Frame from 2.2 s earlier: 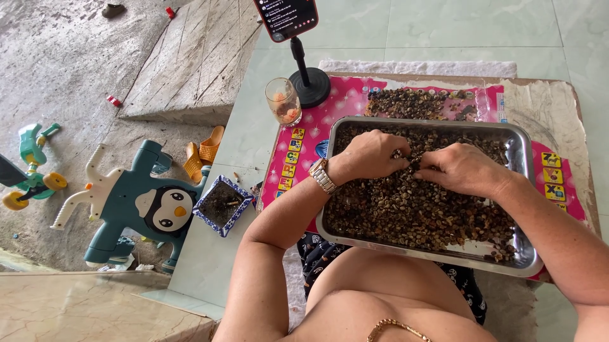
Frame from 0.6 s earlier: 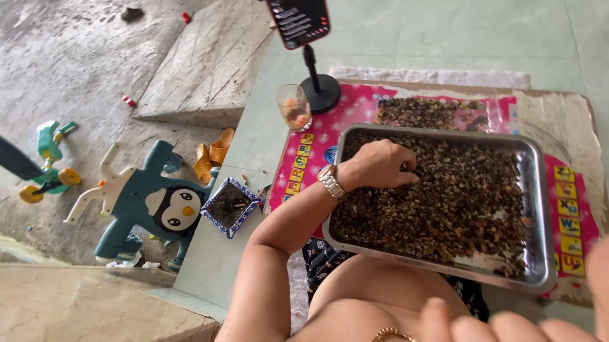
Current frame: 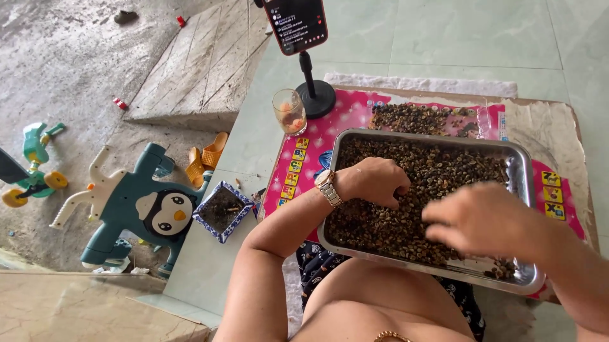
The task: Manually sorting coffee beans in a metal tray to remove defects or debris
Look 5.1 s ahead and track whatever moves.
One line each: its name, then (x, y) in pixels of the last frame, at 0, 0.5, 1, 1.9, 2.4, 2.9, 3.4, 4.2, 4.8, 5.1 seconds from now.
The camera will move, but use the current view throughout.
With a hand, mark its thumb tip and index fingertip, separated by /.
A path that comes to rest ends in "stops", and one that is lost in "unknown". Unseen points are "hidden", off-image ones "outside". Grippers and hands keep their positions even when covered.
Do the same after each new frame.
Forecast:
left hand: (394, 204)/(395, 194) (407, 176)/(399, 179) (399, 191)/(398, 189) (412, 154)/(410, 168) (396, 191)/(397, 190) (403, 174)/(401, 177) (411, 177)/(396, 178) (396, 172)/(394, 175) (398, 153)/(401, 163) (411, 166)/(395, 172)
right hand: (433, 240)/(432, 236) (425, 187)/(429, 185) (457, 145)/(467, 157) (426, 194)/(425, 182) (432, 191)/(433, 187) (430, 191)/(430, 188) (425, 187)/(435, 186) (431, 187)/(431, 182) (449, 156)/(452, 167) (449, 157)/(444, 164)

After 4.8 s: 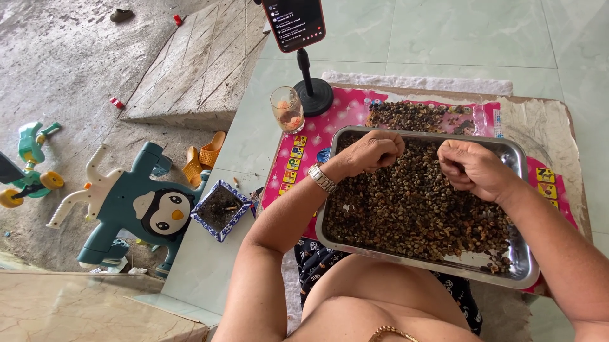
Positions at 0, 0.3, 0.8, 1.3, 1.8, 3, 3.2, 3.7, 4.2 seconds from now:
left hand: (394, 148)/(396, 158) (406, 161)/(391, 167) (392, 191)/(392, 185) (390, 192)/(397, 183) (390, 189)/(392, 186) (410, 170)/(406, 175) (413, 174)/(395, 178) (397, 192)/(398, 179) (394, 193)/(396, 178)
right hand: (444, 151)/(446, 161) (444, 152)/(439, 159) (425, 173)/(424, 176) (419, 189)/(422, 181) (425, 188)/(424, 185) (450, 147)/(451, 158) (437, 158)/(431, 167) (427, 168)/(420, 175) (424, 171)/(417, 178)

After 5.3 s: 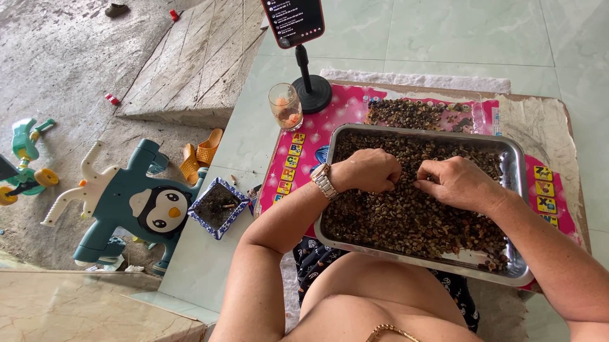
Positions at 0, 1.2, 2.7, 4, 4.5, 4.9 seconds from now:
left hand: (387, 184)/(389, 183) (387, 183)/(389, 182) (386, 185)/(387, 184) (399, 177)/(395, 174) (398, 179)/(393, 176) (397, 181)/(391, 178)
right hand: (421, 186)/(424, 181) (418, 186)/(429, 183) (417, 186)/(429, 184) (437, 156)/(434, 161) (436, 158)/(428, 166) (434, 161)/(427, 168)

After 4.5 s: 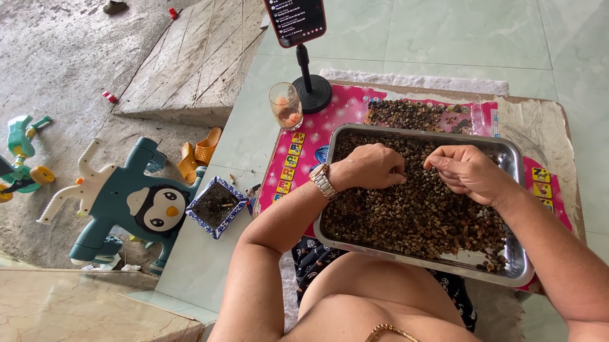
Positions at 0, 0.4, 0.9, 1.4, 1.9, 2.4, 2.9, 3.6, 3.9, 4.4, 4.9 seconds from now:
left hand: (398, 179)/(393, 175) (398, 181)/(392, 177) (388, 184)/(390, 184) (388, 184)/(389, 184) (389, 181)/(390, 183) (391, 195)/(389, 188) (406, 177)/(407, 179) (388, 172)/(390, 173) (386, 189)/(385, 190) (405, 140)/(397, 154) (409, 126)/(407, 135)
right hand: (437, 158)/(428, 166) (435, 160)/(428, 168) (424, 196)/(419, 187) (424, 191)/(421, 186) (422, 187)/(424, 185) (442, 162)/(444, 168) (423, 193)/(421, 183) (445, 161)/(441, 166) (429, 175)/(424, 179) (445, 129)/(438, 144) (448, 125)/(447, 117)

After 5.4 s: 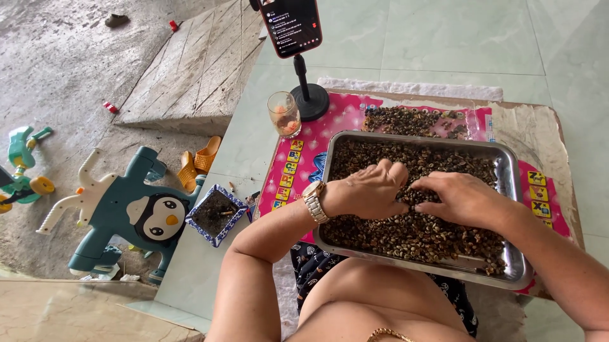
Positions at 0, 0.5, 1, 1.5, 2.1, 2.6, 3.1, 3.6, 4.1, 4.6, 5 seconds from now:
left hand: (401, 207)/(397, 182) (389, 186)/(388, 182) (399, 159)/(400, 164) (400, 189)/(397, 185) (409, 187)/(396, 189) (409, 169)/(397, 171) (390, 185)/(392, 180) (404, 179)/(399, 183) (393, 146)/(399, 149) (392, 191)/(382, 192) (398, 194)/(390, 192)
right hand: (420, 210)/(417, 186) (422, 191)/(418, 182) (422, 172)/(421, 172) (413, 179)/(415, 180) (416, 193)/(418, 198) (434, 163)/(432, 164) (416, 193)/(413, 183) (425, 173)/(421, 182) (418, 186)/(416, 180) (415, 196)/(421, 195) (417, 195)/(421, 199)

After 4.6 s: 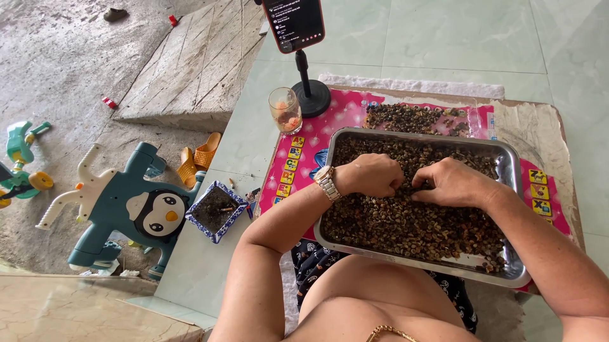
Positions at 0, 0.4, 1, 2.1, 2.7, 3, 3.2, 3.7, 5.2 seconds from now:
left hand: (392, 189)/(382, 190) (398, 192)/(391, 190) (398, 189)/(399, 188) (389, 202)/(384, 197) (402, 175)/(400, 178) (405, 168)/(399, 175) (394, 189)/(390, 187) (403, 173)/(397, 183) (392, 204)/(384, 200)
right hand: (416, 194)/(421, 194) (418, 193)/(422, 198) (418, 184)/(424, 190) (414, 180)/(423, 192) (421, 175)/(416, 177) (415, 195)/(416, 193) (413, 191)/(418, 194) (423, 167)/(428, 183) (419, 201)/(424, 202)

